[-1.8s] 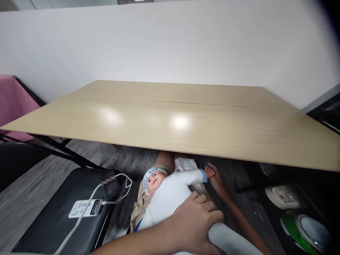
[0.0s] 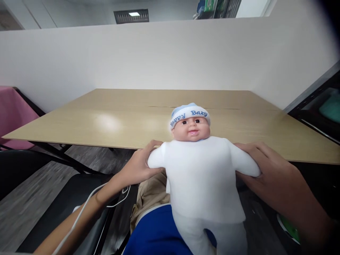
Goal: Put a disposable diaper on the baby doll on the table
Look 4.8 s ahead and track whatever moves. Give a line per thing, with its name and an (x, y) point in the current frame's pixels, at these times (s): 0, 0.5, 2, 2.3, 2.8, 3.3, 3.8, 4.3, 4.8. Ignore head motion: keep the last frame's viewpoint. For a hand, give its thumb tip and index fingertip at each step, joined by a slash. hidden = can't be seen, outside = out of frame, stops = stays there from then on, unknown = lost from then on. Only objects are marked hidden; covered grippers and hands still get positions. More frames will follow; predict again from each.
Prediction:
baby doll in white outfit: (203, 190) (192, 158) (186, 125) (185, 122) (183, 117) (182, 111) (181, 104) (180, 101) (180, 101)
left hand: (163, 166)/(165, 147) (169, 149)/(166, 136) (162, 122)/(157, 120) (163, 120)/(156, 118) (162, 116)/(156, 113) (162, 111)/(156, 107) (162, 105)/(156, 101) (159, 106)/(155, 102) (151, 101)/(151, 104)
right hand: (238, 163)/(231, 150) (218, 147)/(221, 146) (207, 124)/(208, 121) (206, 122)/(207, 120) (204, 119)/(207, 118) (201, 112)/(204, 112) (198, 104)/(202, 104) (199, 106)/(203, 107) (207, 105)/(208, 107)

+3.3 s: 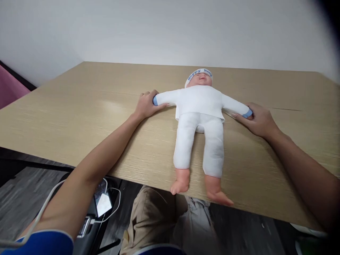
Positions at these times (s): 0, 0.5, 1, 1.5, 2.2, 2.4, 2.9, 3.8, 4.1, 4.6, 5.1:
baby doll in white outfit: (200, 108) (199, 93) (199, 89) stops
white disposable diaper: (195, 228) (195, 228) (195, 228) (195, 228) (195, 228) (195, 228) (195, 228) (198, 219) outside outside (201, 225)
left hand: (169, 105)/(159, 98) (169, 93)/(161, 86) (164, 94)/(160, 87) (152, 85)/(153, 90) (150, 87)/(151, 90) (151, 85)/(151, 85) outside/(195, 248) unknown
right hand: (233, 114)/(237, 111) (229, 97)/(233, 97) (229, 100)/(235, 100) (242, 98)/(242, 101) (244, 97)/(241, 100) (249, 96)/(248, 99) (253, 233)/(243, 232) (204, 222)/(204, 217) outside outside (216, 230)/(235, 222)

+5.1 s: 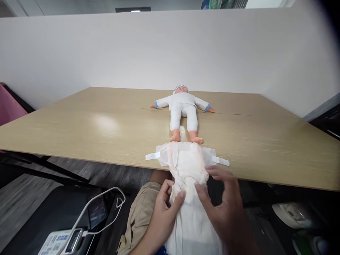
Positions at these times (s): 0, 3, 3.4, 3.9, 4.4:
white disposable diaper: (190, 188) (181, 123) stops
left hand: (186, 190)/(179, 194) (170, 123)/(179, 117) (155, 130)/(174, 126) (160, 126)/(174, 127) (172, 133)/(172, 127)
right hand: (198, 183)/(208, 172) (200, 121)/(192, 115) (203, 128)/(193, 129) (205, 125)/(195, 125) (194, 132)/(189, 125)

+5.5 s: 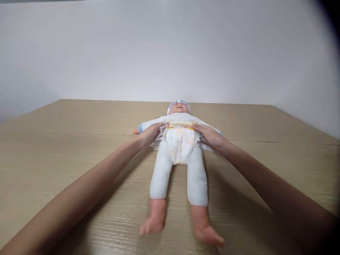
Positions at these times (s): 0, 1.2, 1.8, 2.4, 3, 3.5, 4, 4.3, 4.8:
white disposable diaper: (180, 143) (183, 166) (183, 170) (182, 169) (179, 166) (178, 173) (180, 171) (180, 169) (183, 171)
left hand: (172, 123)/(172, 128) (206, 160)/(202, 146) (206, 162)/(201, 146) (201, 159)/(198, 135) (150, 157)/(146, 155) (155, 146)/(143, 157) (164, 145)/(162, 142) (164, 143)/(160, 144) (181, 209)/(173, 210)
right hand: (191, 126)/(187, 129) (216, 164)/(226, 170) (223, 155)/(233, 169) (198, 155)/(193, 147) (193, 164)/(184, 153) (161, 154)/(169, 153) (169, 144)/(178, 153) (181, 145)/(181, 146) (197, 207)/(198, 210)

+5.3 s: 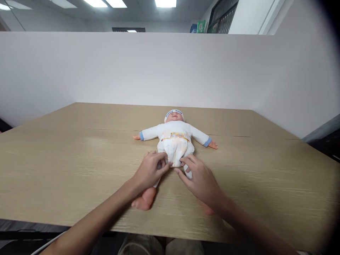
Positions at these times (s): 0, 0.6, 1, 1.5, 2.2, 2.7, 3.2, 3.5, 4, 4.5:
baby doll in white outfit: (175, 137) (175, 137) (175, 137) (175, 137) (175, 137) (175, 141) (224, 231) outside outside outside
white disposable diaper: (176, 149) (175, 150) (175, 151) (175, 151) (175, 152) (177, 152) outside outside outside outside
left hand: (173, 164)/(165, 168) (170, 161)/(165, 158) (171, 160)/(164, 155) (167, 156)/(166, 156) (164, 147)/(173, 137) (157, 136)/(151, 132) (161, 236)/(153, 206) outside unknown
right hand: (178, 169)/(179, 167) (179, 166)/(183, 160) (184, 161)/(190, 160) (190, 157)/(190, 158) (189, 152)/(181, 137) (195, 140)/(196, 135) (231, 184)/(216, 165) outside outside outside

